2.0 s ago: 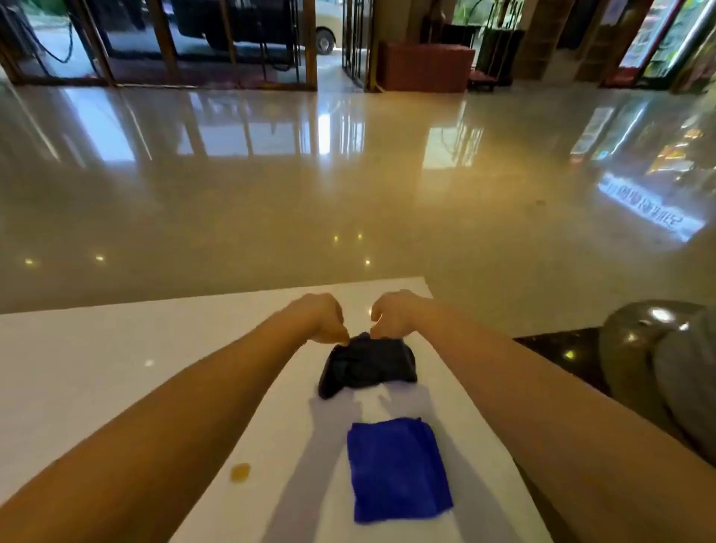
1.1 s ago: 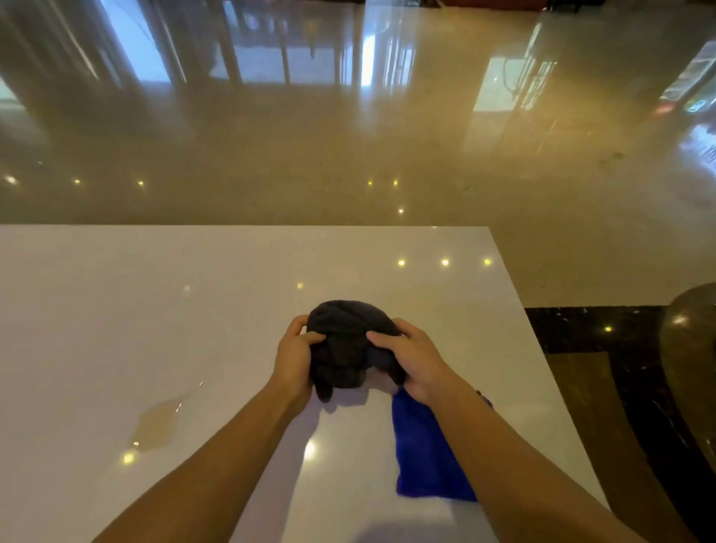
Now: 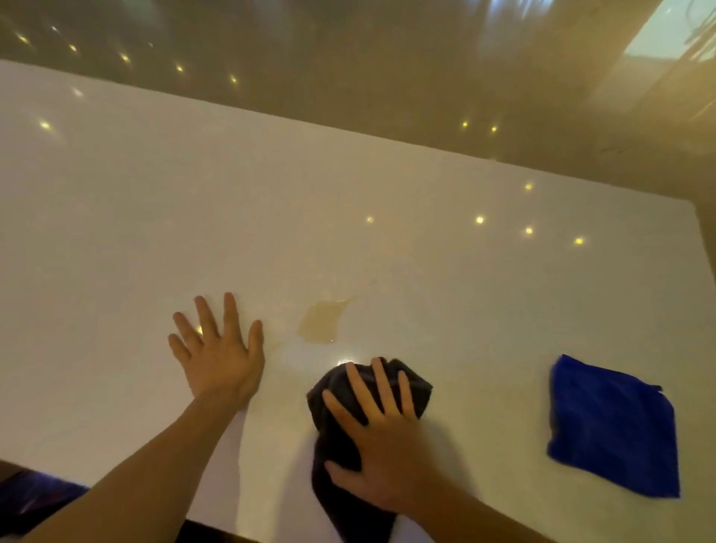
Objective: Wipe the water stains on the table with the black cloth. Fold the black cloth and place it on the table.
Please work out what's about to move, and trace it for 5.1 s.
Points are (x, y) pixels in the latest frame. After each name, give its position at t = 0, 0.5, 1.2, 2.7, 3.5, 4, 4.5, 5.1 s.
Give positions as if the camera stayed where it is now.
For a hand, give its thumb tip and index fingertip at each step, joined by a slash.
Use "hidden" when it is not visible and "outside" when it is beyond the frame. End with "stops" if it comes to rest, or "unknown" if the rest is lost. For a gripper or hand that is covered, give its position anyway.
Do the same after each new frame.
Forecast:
black cloth: (360, 437) (379, 362) (365, 362) (265, 404) (425, 378) (403, 418) (365, 450) (577, 384)
left hand: (255, 324)/(224, 297) (253, 321)/(223, 296) (257, 321)/(225, 294) (201, 336)/(182, 305) (199, 337)/(180, 307) (270, 404)/(265, 366) (322, 452)/(326, 448) (535, 382)/(538, 376)
right hand: (327, 467)/(322, 397) (351, 368)/(354, 312) (347, 374)/(327, 322) (220, 414)/(233, 366) (391, 360)/(429, 341) (362, 409)/(400, 376) (368, 460)/(428, 419) (677, 429)/(594, 383)

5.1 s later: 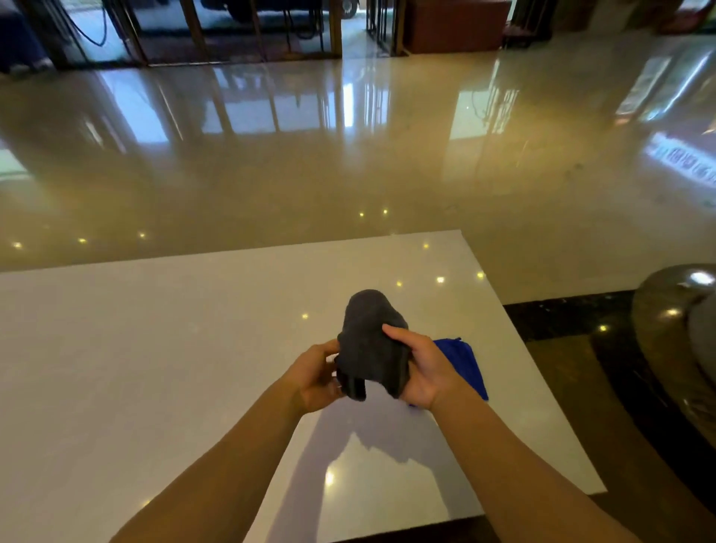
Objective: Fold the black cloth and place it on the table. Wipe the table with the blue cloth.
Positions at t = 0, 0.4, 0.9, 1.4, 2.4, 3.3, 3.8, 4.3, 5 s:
black cloth: (371, 341) (394, 297) (404, 299) (418, 288) stops
blue cloth: (459, 367) (459, 367) (459, 367) (459, 367) (304, 394) (294, 347) (235, 354) (212, 516) (198, 382)
left hand: (347, 348)/(358, 348) (352, 267)/(404, 287) (405, 285)/(395, 290) (411, 324)/(395, 322) (218, 403)/(186, 391) (197, 421)/(159, 411) (169, 419)/(147, 411) (139, 439)/(103, 431) (138, 437)/(100, 432)
right hand: (374, 331)/(362, 333) (386, 291)/(412, 265) (415, 287)/(412, 282) (459, 314)/(463, 306) (273, 414)/(275, 378) (266, 356)/(275, 330) (207, 371)/(205, 346) outside/(160, 521) (177, 413)/(178, 388)

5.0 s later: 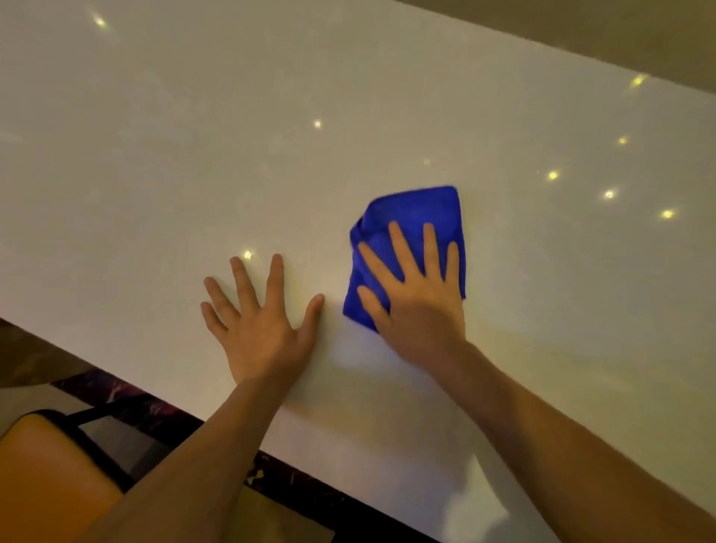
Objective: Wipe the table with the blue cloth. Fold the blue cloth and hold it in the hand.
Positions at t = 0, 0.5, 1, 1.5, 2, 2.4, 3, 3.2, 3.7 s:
blue cloth: (407, 257) (408, 199) (313, 381) (437, 254) (610, 246) (600, 409) (519, 447) (520, 452) (669, 513)
left hand: (316, 296)/(270, 258) (315, 299)/(272, 260) (229, 296)/(180, 269) (318, 308)/(264, 267) (415, 313)/(364, 262) (425, 313)/(371, 263) (493, 366)/(442, 308) (543, 451)/(487, 372) (681, 442)/(644, 463)
right hand: (366, 284)/(370, 245) (362, 223)/(369, 183) (267, 445)/(264, 386) (384, 283)/(400, 238) (554, 246)/(583, 210) (550, 436)/(554, 380) (486, 487)/(499, 423) (539, 470)/(586, 410) outside

